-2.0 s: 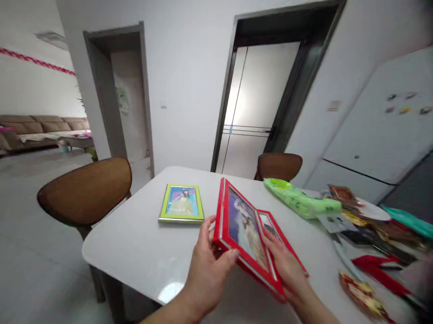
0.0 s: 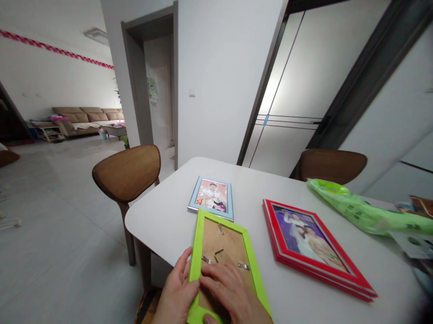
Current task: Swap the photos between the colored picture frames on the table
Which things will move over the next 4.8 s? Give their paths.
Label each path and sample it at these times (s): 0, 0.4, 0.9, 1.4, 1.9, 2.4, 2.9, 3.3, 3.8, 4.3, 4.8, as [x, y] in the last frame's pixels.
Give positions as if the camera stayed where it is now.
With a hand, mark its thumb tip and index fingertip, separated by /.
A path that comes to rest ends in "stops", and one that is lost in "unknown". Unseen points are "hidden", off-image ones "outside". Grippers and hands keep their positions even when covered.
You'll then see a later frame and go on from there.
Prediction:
green picture frame: [225, 268] [221, 270] [223, 271] [222, 270] [221, 270] [222, 273] [224, 269] [225, 269] [226, 278] [230, 268] [234, 267]
brown backing board with stand: [223, 263] [218, 264] [222, 263] [218, 262] [217, 262] [219, 266] [223, 261] [226, 264] [212, 259] [167, 244] [156, 238]
left hand: [201, 278]/[195, 246] [194, 289]/[193, 255] [194, 274]/[196, 243] [196, 265]/[198, 238] [196, 265]/[198, 239] [196, 264]/[199, 239] [236, 312]/[237, 298] [211, 289]/[220, 271] [202, 245]/[203, 241] [159, 233]/[159, 232] [250, 313]/[249, 259]
right hand: [210, 317]/[197, 280] [222, 284]/[213, 260] [246, 267]/[236, 252] [233, 254]/[226, 247] [212, 243]/[210, 240] [218, 232]/[212, 229] [236, 277]/[227, 258] [233, 282]/[226, 254] [227, 268]/[219, 248] [257, 259]/[255, 239] [256, 245]/[262, 229]

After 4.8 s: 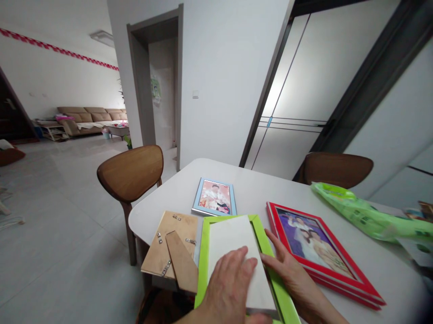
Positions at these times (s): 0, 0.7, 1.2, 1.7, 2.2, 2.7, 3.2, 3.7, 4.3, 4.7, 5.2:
brown backing board with stand: [175, 246] [175, 246] [175, 246] [175, 246] [175, 246] [175, 246] [176, 237] [233, 263] [236, 242] [254, 219] [240, 256]
photo of woman in yellow dress: [237, 263] [193, 253] [193, 253] [221, 241] [238, 264] [232, 265] [234, 266] hidden hidden hidden hidden
left hand: [254, 317]/[254, 262] [171, 264]/[175, 243] [195, 293]/[202, 256] [207, 243]/[206, 228] [213, 300]/[216, 261] [193, 306]/[205, 263] [159, 260]/[168, 240] [227, 306]/[232, 277] [234, 310]/[249, 308] [250, 309]/[253, 295] [217, 304]/[216, 261]
right hand: [261, 249]/[267, 233] [257, 257]/[256, 244] [215, 247]/[217, 230] [235, 237]/[230, 228] [253, 250]/[245, 234] [247, 248]/[249, 242] [180, 265]/[179, 241] [256, 298]/[246, 276] [270, 266]/[262, 248] [292, 259]/[289, 242] [273, 280]/[262, 262]

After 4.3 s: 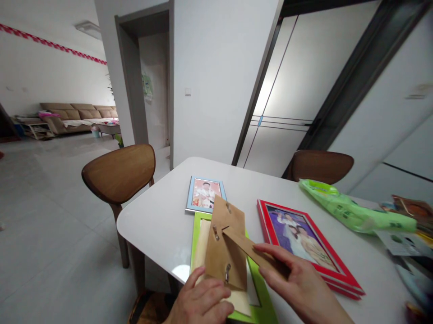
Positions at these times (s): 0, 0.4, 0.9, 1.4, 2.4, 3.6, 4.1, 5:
green picture frame: [227, 265] [224, 265] [224, 266] [223, 260] [221, 263] stops
brown backing board with stand: [227, 243] [244, 220] [231, 258] [222, 256] [220, 259] [214, 255] [216, 257] [221, 260]
left hand: [225, 313]/[240, 310] [241, 310]/[244, 295] [208, 307]/[207, 263] outside/[216, 294] [211, 321]/[210, 294] [208, 323]/[208, 297] [215, 321]/[211, 292] [211, 305]/[210, 290]
right hand: [260, 266]/[252, 248] [281, 259]/[278, 241] [263, 279]/[253, 261] [242, 292]/[235, 272] [236, 270]/[228, 268] [205, 255]/[201, 263] [224, 226]/[222, 227] [215, 221]/[216, 224]

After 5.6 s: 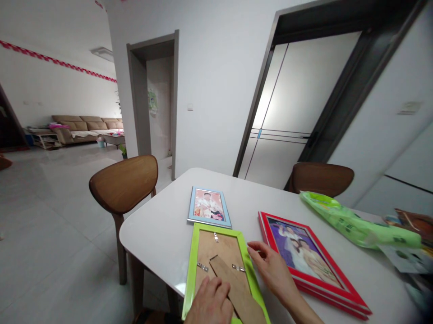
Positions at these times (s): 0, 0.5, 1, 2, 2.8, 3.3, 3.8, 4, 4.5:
green picture frame: [221, 274] [288, 244] [313, 245] [304, 250] stops
light blue picture frame: [209, 206] [209, 206] [209, 206] [213, 275] [213, 255] [215, 257] stops
photo of woman in yellow dress: hidden hidden [313, 244] [303, 249] stops
pink portrait photo with cream paper insert: [209, 205] [209, 205] [209, 205] [213, 273] hidden hidden hidden hidden hidden
left hand: [233, 317]/[230, 309] [298, 288]/[277, 252] [290, 267]/[286, 243] [214, 316]/[220, 310] [191, 283]/[183, 253] [193, 292]/[194, 264] [201, 299]/[205, 283] stops
right hand: [249, 245]/[246, 244] [276, 256]/[264, 235] [330, 242]/[325, 232] [247, 259]/[245, 242] [224, 272]/[215, 258] [224, 276]/[214, 267] [226, 257]/[220, 249] [230, 250]/[225, 248] [197, 240]/[197, 243]

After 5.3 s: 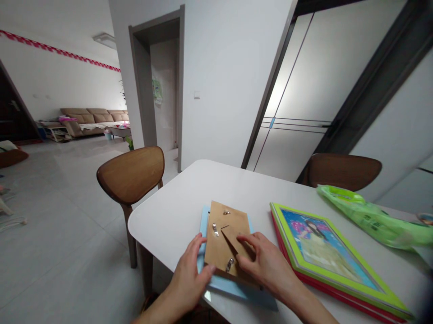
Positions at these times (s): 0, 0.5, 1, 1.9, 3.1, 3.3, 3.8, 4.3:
brown backing board with stand: [229, 243] [180, 235] [174, 238] stops
pink portrait photo with cream paper insert: hidden [230, 250] [234, 248] [192, 234] [200, 235] [210, 216] [238, 252] [232, 249]
left hand: [211, 267]/[208, 240] [167, 233]/[166, 226] [214, 258]/[212, 232] [178, 242]/[176, 224] [192, 271]/[200, 239] [201, 242]/[206, 223] [217, 269]/[217, 245] [221, 284]/[227, 265]
right hand: [240, 255]/[234, 239] [255, 255]/[255, 239] [261, 248]/[264, 227] [258, 255]/[260, 239] [212, 233]/[209, 229] [224, 221]/[218, 217] [249, 239]/[243, 225] [244, 233]/[239, 230]

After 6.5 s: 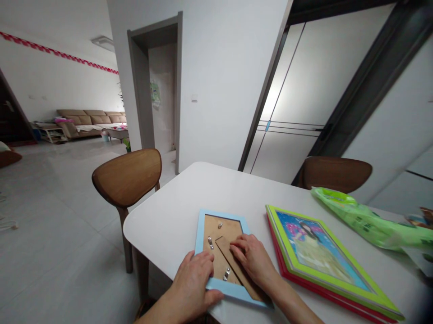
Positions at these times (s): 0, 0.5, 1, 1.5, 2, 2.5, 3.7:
light blue picture frame: [225, 254] [224, 255] [223, 255] [223, 256] [224, 254] [223, 253] [328, 268]
brown backing board with stand: [225, 250] [223, 252] [222, 251] [220, 253] [222, 252] [222, 250] [355, 242]
left hand: [220, 298]/[216, 273] [219, 298]/[216, 274] [218, 298]/[212, 279] [217, 302]/[213, 280] [217, 300]/[213, 278] [214, 300]/[210, 282] [298, 259]/[274, 247]
right hand: [233, 244]/[230, 248] [244, 244]/[240, 248] [208, 241]/[204, 249] [220, 226]/[217, 227] [218, 214]/[221, 217] [228, 290]/[217, 281] [272, 255]/[253, 253]

